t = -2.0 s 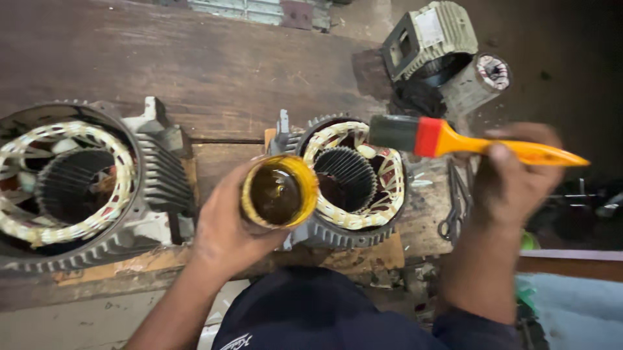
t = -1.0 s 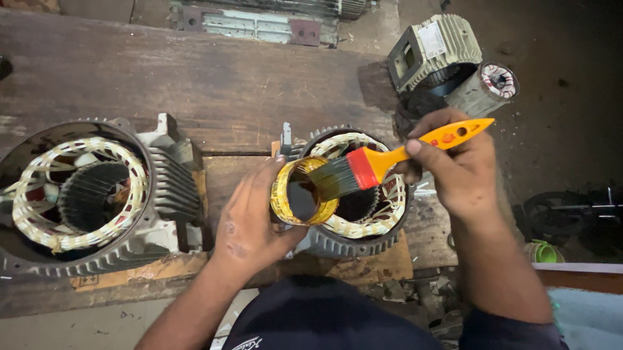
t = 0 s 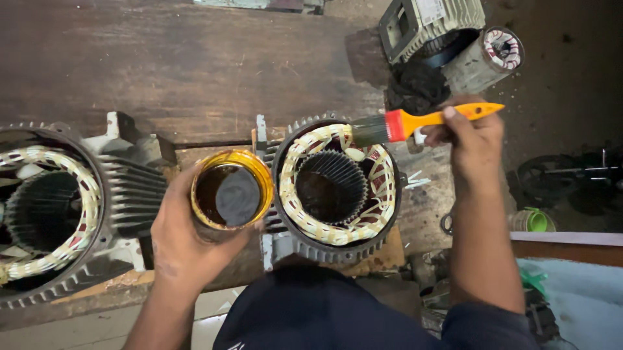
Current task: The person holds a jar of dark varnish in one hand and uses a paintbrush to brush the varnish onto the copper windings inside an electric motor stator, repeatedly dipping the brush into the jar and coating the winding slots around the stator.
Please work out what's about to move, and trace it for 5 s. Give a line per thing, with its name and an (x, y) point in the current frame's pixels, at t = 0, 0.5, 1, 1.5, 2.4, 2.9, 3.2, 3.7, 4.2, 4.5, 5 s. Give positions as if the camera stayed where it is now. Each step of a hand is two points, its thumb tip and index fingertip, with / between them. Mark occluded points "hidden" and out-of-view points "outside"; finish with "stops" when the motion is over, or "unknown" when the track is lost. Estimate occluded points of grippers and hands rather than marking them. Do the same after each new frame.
open jar of dark varnish: (232, 193) (226, 199) (227, 195) (224, 200) (220, 221) (219, 226) (220, 227) (222, 226) stops
paintbrush with orange handle and red ferrule: (420, 121) (423, 123) (409, 122) (379, 133) (388, 168) (377, 154) (346, 132) (290, 166) (286, 146) (281, 138) (292, 132)
left hand: (254, 220)/(196, 164) (249, 223)/(194, 169) (250, 218)/(196, 165) (247, 225)/(191, 171) (244, 245)/(186, 195) (242, 250)/(187, 198) (242, 253)/(186, 198) stops
right hand: (451, 111)/(448, 104) (451, 113)/(447, 110) (426, 119)/(429, 111) (410, 130)/(413, 121) (409, 189)/(410, 172) (383, 174)/(383, 157) (358, 144)/(356, 130) (297, 176)/(289, 152) (293, 143)/(292, 130) (272, 126)/(283, 118) (293, 123)/(289, 116)

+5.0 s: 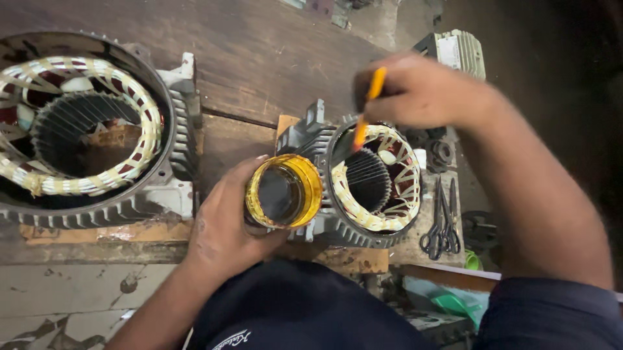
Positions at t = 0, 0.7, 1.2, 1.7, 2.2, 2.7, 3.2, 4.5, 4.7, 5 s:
open jar of dark varnish: (282, 193) (329, 202) (342, 221) (303, 209) (268, 199) (275, 196) (284, 197) (322, 224) (341, 224) (364, 226)
paintbrush with orange handle and red ferrule: (363, 122) (382, 189) (433, 168) (417, 146) (396, 164) (393, 202) (386, 230) (458, 226) (508, 227) (423, 221)
left hand: (285, 226)/(259, 156) (323, 234)/(312, 165) (338, 254)/(322, 194) (316, 233)/(275, 185) (286, 226)/(235, 177) (294, 222)/(247, 171) (300, 224)/(255, 170) (331, 251)/(300, 199) (346, 254)/(320, 197) (357, 258)/(349, 196)
right hand: (369, 113)/(364, 107) (387, 183)/(390, 169) (459, 147)/(457, 139) (459, 123)/(447, 124) (424, 150)/(421, 147) (404, 205)/(412, 196) (401, 255)/(408, 238) (480, 243)/(477, 226) (557, 238)/(545, 211) (436, 221)/(434, 211)

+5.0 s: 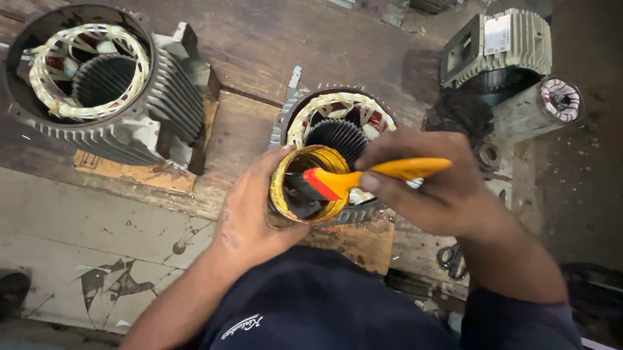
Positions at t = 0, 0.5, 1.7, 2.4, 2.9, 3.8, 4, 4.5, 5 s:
open jar of dark varnish: (308, 186) (315, 187) (264, 187) (260, 184) (260, 185) (273, 184) (296, 180) (357, 185) (353, 178)
paintbrush with orange handle and red ferrule: (354, 179) (408, 148) (421, 179) (430, 191) (438, 176) (460, 149) (528, 135) (415, 175) (464, 156)
left hand: (303, 222)/(285, 146) (307, 222)/(291, 147) (274, 216)/(234, 154) (276, 214)/(236, 154) (279, 215)/(237, 155) (291, 216)/(254, 149) (299, 213)/(275, 142) (344, 219)/(342, 140) (342, 213)/(340, 133)
right hand: (370, 181)/(369, 170) (436, 126)/(431, 120) (449, 181)/(439, 163) (470, 202)/(452, 182) (467, 201)/(442, 184) (478, 175)/(469, 148) (582, 149)/(583, 129) (426, 172)/(432, 156) (501, 143)/(510, 130)

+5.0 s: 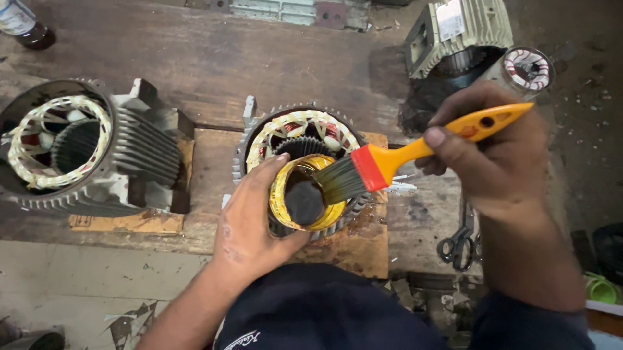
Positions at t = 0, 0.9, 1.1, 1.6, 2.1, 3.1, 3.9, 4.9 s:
open jar of dark varnish: (307, 194) (281, 178) (280, 179) (267, 185) (260, 188) (251, 180) (282, 150) (287, 144)
paintbrush with orange handle and red ferrule: (406, 153) (415, 201) (409, 200) (411, 198) (396, 158) (382, 121) (364, 101) (388, 79)
left hand: (305, 229)/(281, 155) (288, 206)/(254, 143) (289, 206)/(255, 145) (280, 211)/(241, 152) (276, 215)/(234, 155) (274, 209)/(231, 144) (296, 180)/(258, 119) (293, 175)/(262, 114)
right hand: (436, 134)/(443, 120) (436, 210)/(442, 207) (426, 204)/(431, 197) (430, 202)/(434, 200) (402, 149)/(405, 144) (381, 102)/(381, 104) (385, 85)/(381, 73) (419, 51)/(417, 51)

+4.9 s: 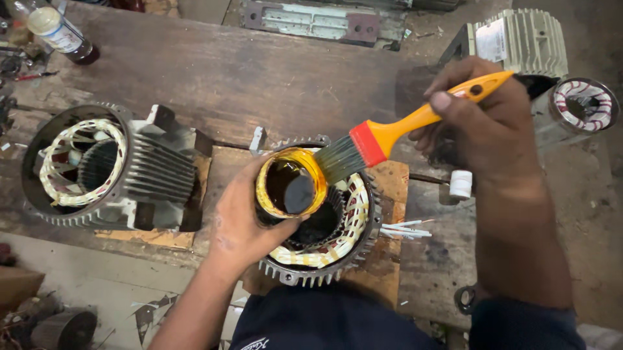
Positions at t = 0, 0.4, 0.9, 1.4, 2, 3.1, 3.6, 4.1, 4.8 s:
open jar of dark varnish: (291, 185) (256, 190) (240, 199) (227, 209) (188, 230) (197, 205) (221, 194) (226, 198) (227, 195)
paintbrush with orange handle and red ferrule: (403, 125) (422, 135) (406, 167) (393, 154) (316, 126) (332, 122) (384, 182) (239, 190) (305, 205)
left hand: (296, 216)/(266, 154) (280, 218)/(235, 158) (272, 233)/(224, 165) (263, 241)/(211, 176) (229, 258)/(172, 201) (207, 237)/(182, 168) (226, 228)/(205, 156) stops
right hand: (440, 99)/(439, 97) (455, 123)/(448, 113) (418, 164)/(414, 154) (399, 147)/(392, 140) (328, 122)/(321, 111) (346, 103)/(343, 104) (418, 192)/(440, 182) (250, 190)/(256, 178) (328, 211)/(336, 190)

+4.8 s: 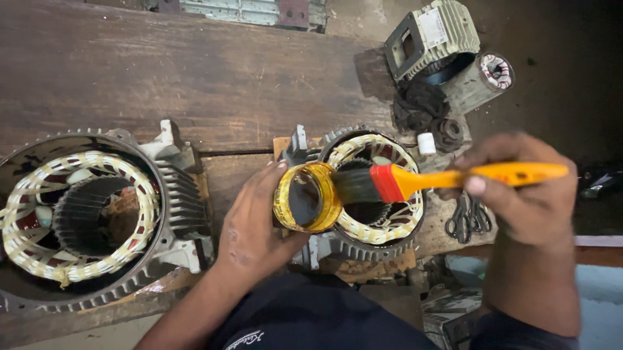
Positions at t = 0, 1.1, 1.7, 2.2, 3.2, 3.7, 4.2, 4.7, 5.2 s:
open jar of dark varnish: (307, 198) (280, 190) (282, 205) (286, 210) (284, 211) (277, 221) (284, 236) (285, 239) (287, 257)
paintbrush with orange handle and red ferrule: (428, 181) (415, 164) (398, 173) (435, 168) (422, 179) (410, 196) (399, 189) (373, 194) (375, 191)
left hand: (307, 229)/(282, 165) (289, 220)/(259, 160) (294, 232)/(260, 176) (301, 237)/(263, 178) (307, 233)/(260, 175) (315, 237)/(250, 192) (323, 242)/(250, 210) (325, 247)/(248, 214) (328, 267)/(253, 238)
right hand: (466, 178)/(462, 161) (439, 185)/(440, 171) (415, 197)/(416, 184) (434, 172)/(450, 162) (414, 175)/(425, 162) (402, 194)/(412, 191) (404, 199)/(399, 188) (401, 193)/(388, 193) (389, 190)/(378, 190)

